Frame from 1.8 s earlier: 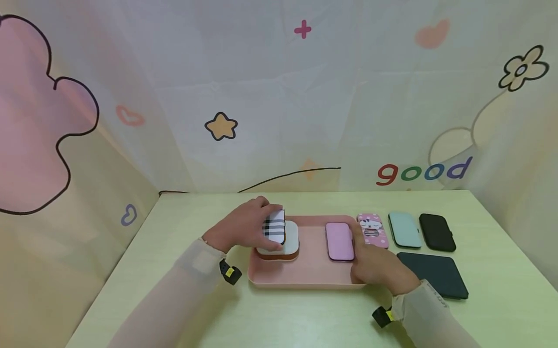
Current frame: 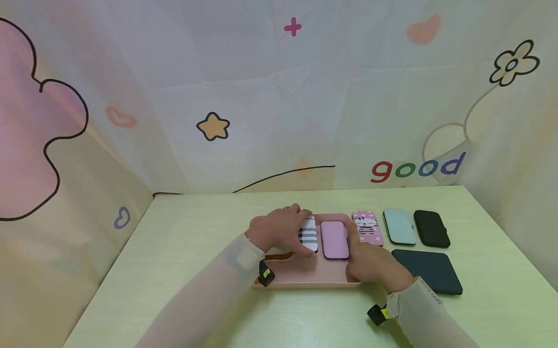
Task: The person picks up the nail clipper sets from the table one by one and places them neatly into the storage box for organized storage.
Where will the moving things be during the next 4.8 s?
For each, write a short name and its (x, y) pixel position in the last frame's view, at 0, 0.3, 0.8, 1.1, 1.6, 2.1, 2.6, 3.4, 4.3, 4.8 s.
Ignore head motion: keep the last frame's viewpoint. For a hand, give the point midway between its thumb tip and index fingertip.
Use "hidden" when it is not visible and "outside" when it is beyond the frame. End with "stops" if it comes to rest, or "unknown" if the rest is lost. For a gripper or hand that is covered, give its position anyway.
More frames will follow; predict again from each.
white plaid nail clipper case: (305, 234) (306, 237) (309, 239) stops

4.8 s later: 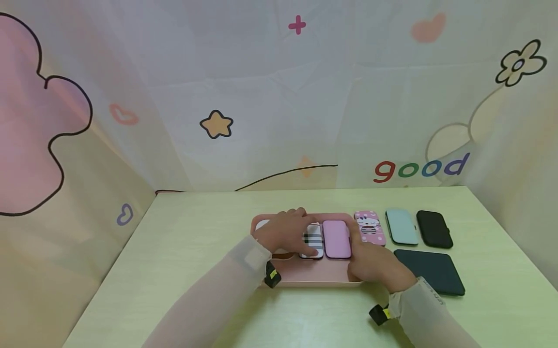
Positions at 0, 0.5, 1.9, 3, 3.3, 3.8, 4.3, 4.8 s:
left hand: (318, 234) (315, 230) (288, 218) (281, 223) (278, 224) (273, 224) (272, 224) (270, 208)
right hand: (346, 243) (345, 241) (347, 238) (334, 204) (343, 199) (354, 222) (348, 227) (348, 225)

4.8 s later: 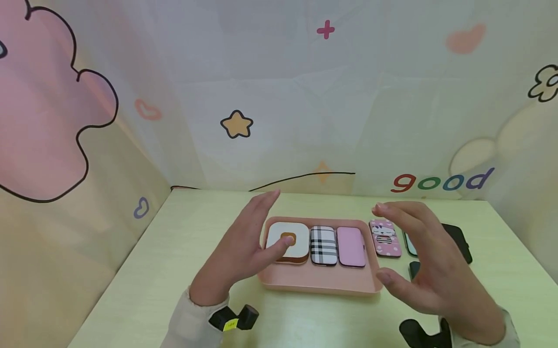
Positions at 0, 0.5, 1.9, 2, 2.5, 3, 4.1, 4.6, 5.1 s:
left hand: (288, 212) (280, 224) (282, 241) stops
right hand: (374, 235) (373, 231) (373, 225) (373, 225) (369, 227) (371, 233) (385, 238) (404, 260) (422, 276)

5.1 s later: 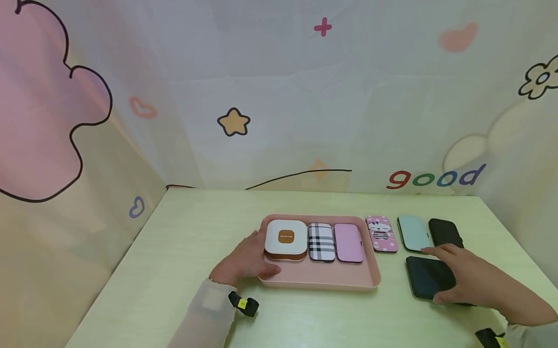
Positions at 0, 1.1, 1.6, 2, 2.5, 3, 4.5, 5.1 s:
large dark green nail clipper case: (440, 280) (440, 280) (436, 275) (430, 264) (400, 247) (369, 242) (299, 236) (289, 237)
right hand: (418, 270) (421, 275) (416, 270) (411, 259) (385, 244) (362, 238) (295, 234) (285, 234)

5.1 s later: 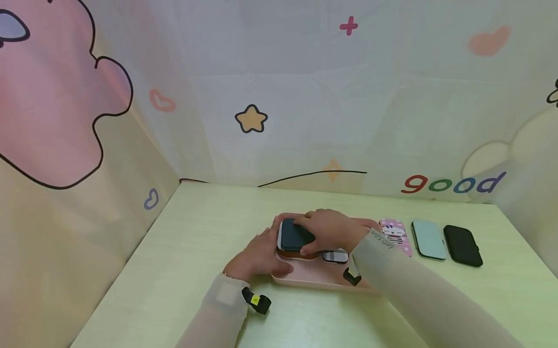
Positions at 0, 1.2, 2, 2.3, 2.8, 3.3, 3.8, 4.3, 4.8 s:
right hand: (297, 233) (292, 232) (292, 233) (293, 232) (304, 224) (334, 216) (354, 212) (373, 213) (377, 225)

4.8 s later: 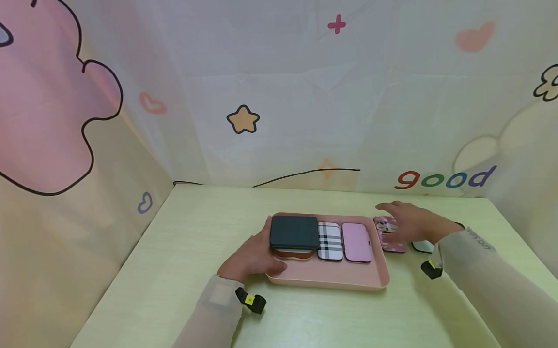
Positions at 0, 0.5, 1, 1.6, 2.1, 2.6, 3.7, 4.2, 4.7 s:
pink cartoon nail clipper case: (390, 235) (389, 235) (389, 235) (392, 237) (397, 235) (398, 230) (372, 229) (359, 235) (358, 238)
right hand: (372, 221) (372, 232) (373, 233) (373, 236) (378, 233) (379, 228) (357, 228) (346, 233) (345, 234)

